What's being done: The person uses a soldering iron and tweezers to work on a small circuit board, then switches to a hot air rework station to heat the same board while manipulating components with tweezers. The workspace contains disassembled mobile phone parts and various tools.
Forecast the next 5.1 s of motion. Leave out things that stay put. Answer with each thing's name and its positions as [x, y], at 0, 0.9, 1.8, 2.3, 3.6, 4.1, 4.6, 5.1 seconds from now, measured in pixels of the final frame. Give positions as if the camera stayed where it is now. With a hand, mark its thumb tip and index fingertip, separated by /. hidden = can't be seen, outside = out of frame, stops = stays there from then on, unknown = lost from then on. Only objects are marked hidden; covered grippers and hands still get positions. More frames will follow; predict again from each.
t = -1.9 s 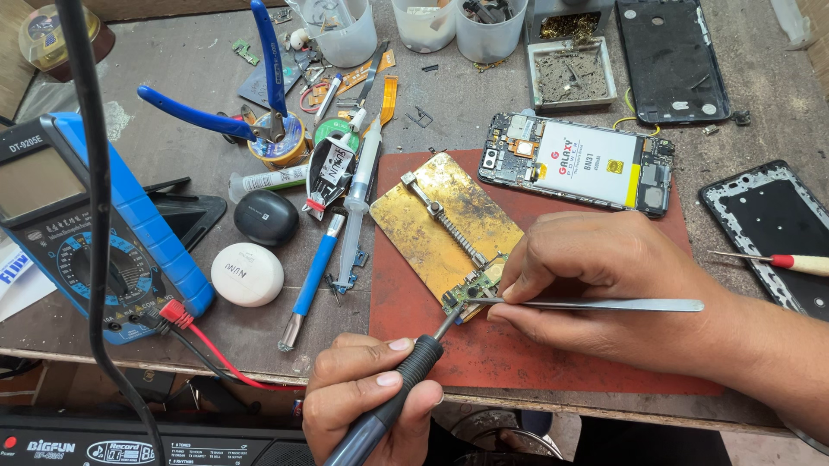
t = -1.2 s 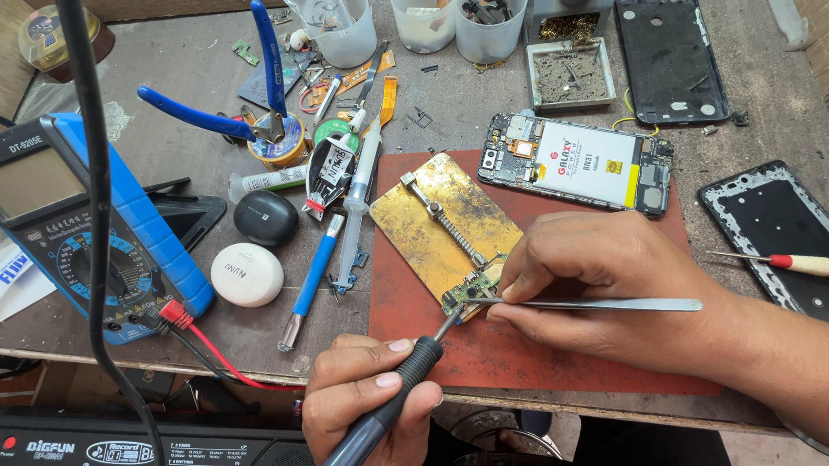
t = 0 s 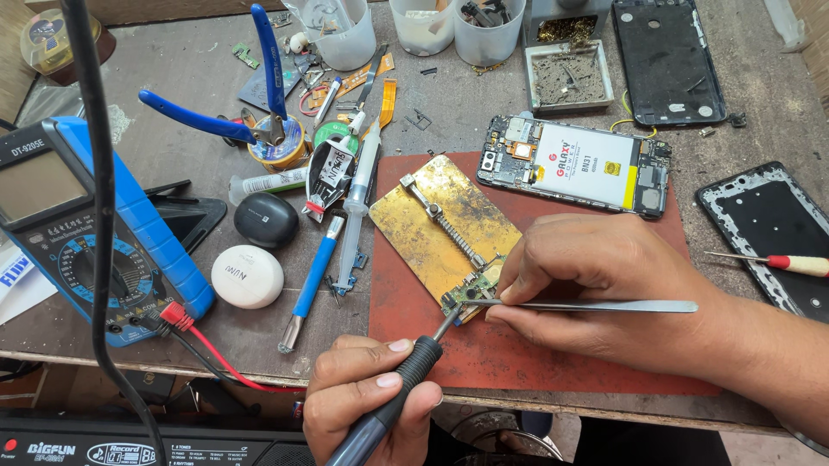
dark blue soldering iron: [385, 412] [385, 406] [396, 390] [398, 390] [400, 378] [409, 365] stops
metal tweezers: [586, 306] [587, 299] [601, 281] [601, 281] [610, 269] [626, 252] stops
left hand: [439, 388]/[380, 375] [438, 383]/[379, 370] [451, 367]/[391, 353] [451, 369]/[392, 355] [455, 359]/[393, 342] [466, 345]/[402, 328] stops
right hand: [504, 323]/[530, 305] [509, 319]/[532, 301] [520, 302]/[543, 283] [520, 304]/[542, 286] [527, 293]/[551, 274] [541, 275]/[566, 256] stops

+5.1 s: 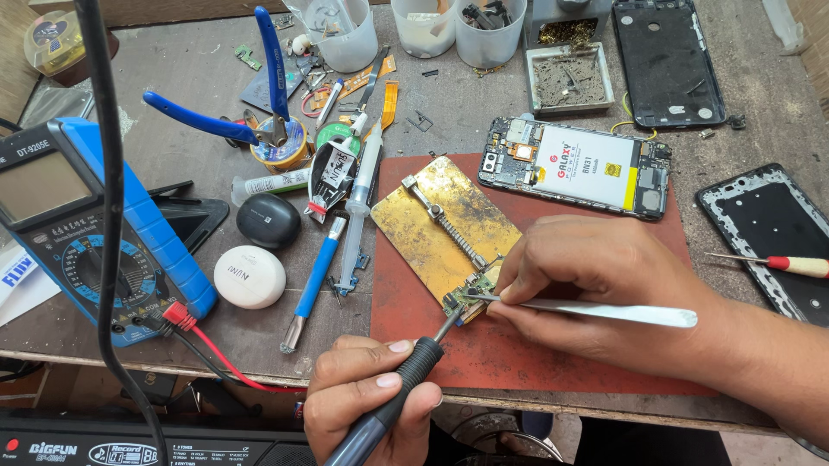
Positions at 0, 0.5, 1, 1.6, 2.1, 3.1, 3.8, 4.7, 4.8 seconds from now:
dark blue soldering iron: [386, 412] [370, 442] [371, 445] outside [445, 377] [503, 343] [497, 412] [501, 347] [500, 342]
metal tweezers: [586, 308] [573, 338] [585, 337] [677, 431] [696, 410] [691, 423] outside outside outside
left hand: [437, 389]/[382, 375] [422, 424]/[364, 406] [413, 436]/[338, 429] outside outside/[494, 314] [509, 428]/[550, 343] outside/[549, 415] [488, 399]/[518, 294] [488, 401]/[522, 297]
right hand: [508, 318]/[528, 304] [493, 351]/[510, 337] [499, 346]/[509, 336] [573, 436]/[586, 423] [590, 410]/[608, 401] [572, 375]/[596, 370] outside outside outside

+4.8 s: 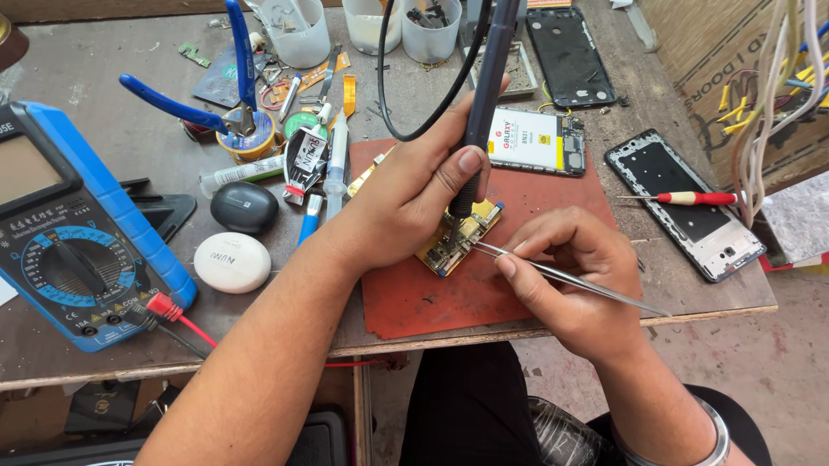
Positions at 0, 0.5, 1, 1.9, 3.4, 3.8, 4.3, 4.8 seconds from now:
metal tweezers: [570, 278] [565, 287] [568, 287] [564, 287] [542, 287] stops
right hand: [507, 262]/[525, 258] [499, 267]/[515, 263] [502, 267]/[516, 259] [499, 267]/[513, 261] [476, 272]/[494, 266] stops

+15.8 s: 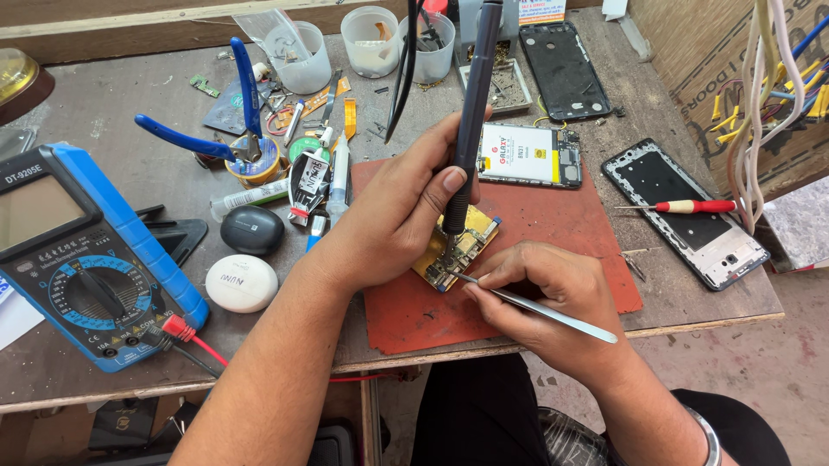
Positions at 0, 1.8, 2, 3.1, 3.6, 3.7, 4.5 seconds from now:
dark blue soldering iron: [470, 132] [469, 132] [466, 132] [470, 130] [470, 131] [470, 131] [433, 117]
metal tweezers: [538, 307] [537, 308] [536, 306] [542, 307] [539, 308] [539, 308] [600, 296]
left hand: [463, 177]/[475, 112] [460, 175]/[474, 110] [459, 176]/[470, 110] [461, 175]/[473, 108] [461, 176]/[473, 109] [461, 176]/[473, 109] [456, 183]/[436, 108]
right hand: [475, 293]/[491, 286] [475, 294]/[491, 285] [473, 293]/[490, 285] [477, 292]/[494, 284] [475, 293]/[492, 284] [476, 293]/[491, 285] [540, 275]/[562, 271]

